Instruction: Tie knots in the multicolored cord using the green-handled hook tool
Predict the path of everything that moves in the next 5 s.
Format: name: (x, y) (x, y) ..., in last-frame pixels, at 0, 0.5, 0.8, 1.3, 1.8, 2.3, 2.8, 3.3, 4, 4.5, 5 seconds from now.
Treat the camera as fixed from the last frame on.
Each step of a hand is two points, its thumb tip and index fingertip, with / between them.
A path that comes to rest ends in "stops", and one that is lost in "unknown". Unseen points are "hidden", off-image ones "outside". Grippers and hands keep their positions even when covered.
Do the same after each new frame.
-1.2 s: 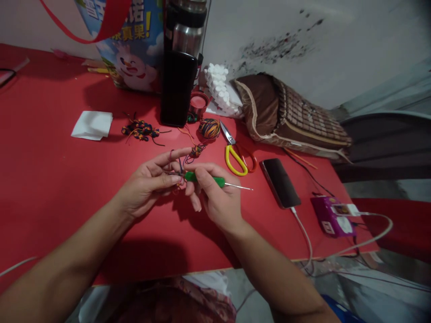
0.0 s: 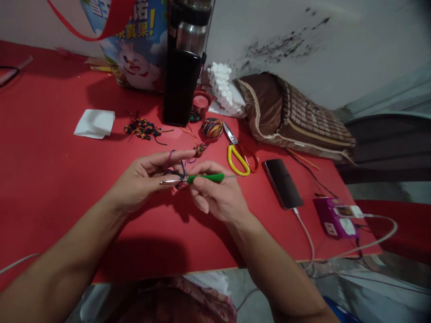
green-handled hook tool: (203, 179) (200, 184) (200, 193) (201, 177) (205, 177) (205, 181) (202, 177) (201, 175) (205, 177) (203, 179) (210, 180)
multicolored knotted cord piece: (180, 182) (182, 186) (184, 196) (185, 183) (184, 183) (185, 190) (174, 188) (174, 187) stops
left hand: (187, 178)/(189, 153) (190, 182)/(197, 157) (190, 192)/(202, 168) (190, 182)/(196, 160) (192, 180)/(197, 162) (192, 186)/(200, 164) (178, 176)/(197, 159) (182, 181)/(195, 155) (186, 177)/(190, 150) (186, 181)/(194, 152) (184, 185)/(196, 159)
right hand: (193, 178)/(192, 174) (191, 186)/(190, 185) (194, 198)/(190, 197) (193, 173)/(192, 175) (194, 171)/(190, 178) (188, 177)/(192, 187) (196, 173)/(189, 170) (200, 167)/(189, 168) (200, 168)/(190, 169) (202, 175)/(193, 173) (207, 178)/(200, 178)

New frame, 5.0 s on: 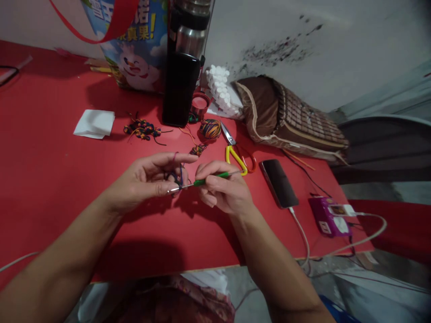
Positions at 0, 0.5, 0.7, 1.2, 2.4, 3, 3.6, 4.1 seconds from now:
green-handled hook tool: (209, 179) (213, 181) (214, 181) (213, 179) (206, 171) (202, 167) (200, 167) (199, 169)
multicolored knotted cord piece: (176, 183) (179, 188) (181, 189) (180, 189) (175, 171) stops
left hand: (184, 184)/(195, 158) (188, 190)/(202, 163) (190, 190)/(205, 169) (190, 192)/(205, 168) (185, 173)/(185, 137) (182, 168)/(184, 145) (182, 167)/(180, 145) (189, 171)/(183, 134)
right hand: (206, 177)/(199, 177) (210, 183)/(204, 182) (212, 184)/(205, 184) (214, 174)/(205, 178) (209, 160)/(198, 164) (204, 158)/(195, 160) (197, 155)/(194, 160) (198, 158)/(193, 162)

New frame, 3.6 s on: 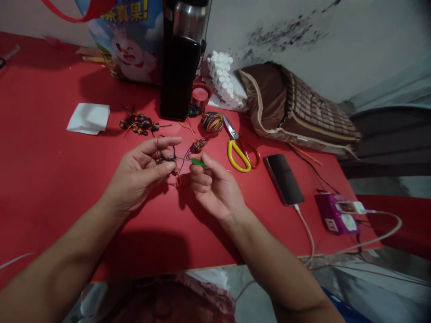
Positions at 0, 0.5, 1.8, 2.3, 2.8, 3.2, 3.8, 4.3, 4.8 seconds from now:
green-handled hook tool: (201, 163) (199, 166) (200, 168) (203, 178) (205, 172) (199, 170) (202, 168) (201, 170) (204, 167)
multicolored knotted cord piece: (172, 168) (174, 168) (178, 175) (184, 186) (188, 183) (187, 178) (185, 179) stops
left hand: (181, 164)/(179, 140) (188, 169)/(181, 128) (183, 169)/(183, 142) (190, 180)/(198, 151) (190, 177)/(196, 149) (186, 173)/(198, 152) (185, 174)/(192, 154) (182, 179)/(199, 165) (188, 176)/(184, 141)
right hand: (197, 151)/(194, 157) (198, 154)/(192, 158) (201, 158)/(190, 159) (204, 173)/(192, 178) (201, 173)/(199, 174) (188, 173)/(191, 165) (185, 180)/(195, 170) (187, 185)/(193, 175) (185, 180)/(195, 171)

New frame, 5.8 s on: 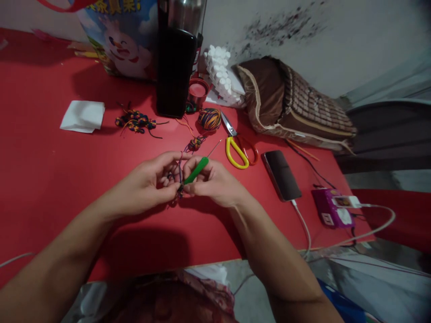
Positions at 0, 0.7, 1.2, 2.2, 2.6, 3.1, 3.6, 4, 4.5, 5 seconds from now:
green-handled hook tool: (196, 171) (197, 168) (198, 168) (197, 165) (197, 165) (198, 163) (198, 164) (201, 166) (199, 168) (202, 178)
multicolored knotted cord piece: (178, 191) (179, 188) (178, 191) (180, 185) (180, 184) (181, 182) (180, 182) (183, 178) (181, 182) (183, 182)
left hand: (180, 187)/(195, 160) (177, 188)/(193, 156) (184, 179)/(191, 156) (185, 174)/(178, 137) (186, 174)/(177, 132) (183, 169)/(175, 132) (184, 171)/(178, 138) (185, 173)/(183, 146) (186, 181)/(191, 155) (190, 176)/(196, 142)
right hand: (184, 192)/(188, 178) (182, 184)/(189, 173) (183, 185)/(190, 173) (185, 179)/(191, 168) (185, 178)/(192, 167) (188, 176)/(194, 165) (185, 176)/(192, 167) (192, 172)/(195, 169) (183, 178)/(189, 175) (199, 183)/(198, 180)

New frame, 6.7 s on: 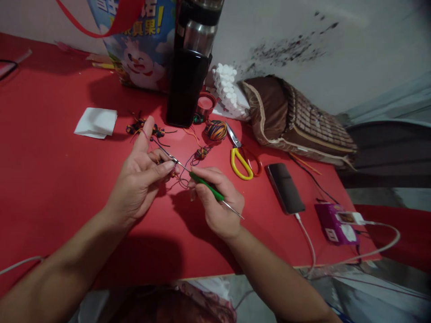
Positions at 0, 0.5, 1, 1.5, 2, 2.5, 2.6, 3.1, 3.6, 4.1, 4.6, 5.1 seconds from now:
green-handled hook tool: (206, 186) (208, 188) (210, 190) (215, 195) (208, 207) (210, 208) (210, 206) (212, 203) (212, 207) (217, 202) (222, 195) (223, 195)
multicolored knotted cord piece: (169, 164) (168, 165) (167, 165) (164, 174) (162, 175) (166, 181) (169, 181) (165, 176) (170, 180) (167, 180) (169, 182) (171, 184)
left hand: (179, 162)/(151, 119) (179, 163)/(151, 117) (174, 166)/(155, 119) (169, 169)/(172, 132) (171, 171)/(170, 136) (172, 173)/(178, 147) (170, 170)/(175, 148) (177, 179)/(179, 132) (172, 170)/(179, 153) (173, 172)/(178, 147) (175, 177)/(183, 149) (182, 194)/(195, 166)
right hand: (196, 184)/(188, 170) (197, 187)/(189, 171) (197, 189)/(192, 173) (197, 192)/(187, 178) (191, 200)/(181, 190) (193, 199)/(184, 190) (193, 198)/(184, 187) (193, 195)/(183, 187) (197, 196)/(186, 186) (198, 195)/(185, 187) (202, 193)/(191, 186) (202, 198)/(193, 193)

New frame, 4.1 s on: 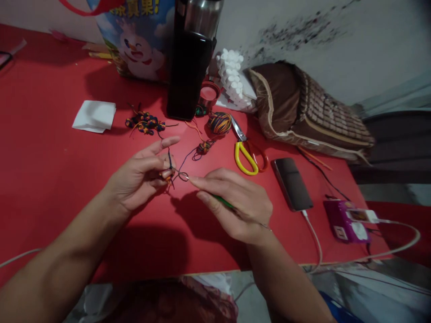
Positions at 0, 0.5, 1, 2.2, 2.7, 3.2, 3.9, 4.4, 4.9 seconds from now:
green-handled hook tool: (220, 199) (226, 191) (226, 192) (211, 179) (206, 165) (214, 173) (212, 171) (208, 168) (217, 180)
multicolored knotted cord piece: (168, 176) (169, 178) (171, 180) (182, 189) (180, 169) (180, 171) (180, 171) (178, 169) (178, 179)
left hand: (173, 167)/(179, 141) (175, 172)/(185, 143) (183, 190)/(197, 161) (193, 187)/(203, 149) (190, 163)/(176, 119) (190, 166)/(186, 127) (190, 167)/(178, 122) (184, 164)/(178, 127) (176, 167)/(191, 145)
right hand: (200, 191)/(186, 183) (204, 189)/(192, 182) (204, 194)/(195, 190) (213, 173)/(200, 177) (211, 158)/(199, 156) (207, 172)/(202, 164) (210, 164)/(198, 159) (210, 161)/(196, 159) (206, 172)/(199, 162)

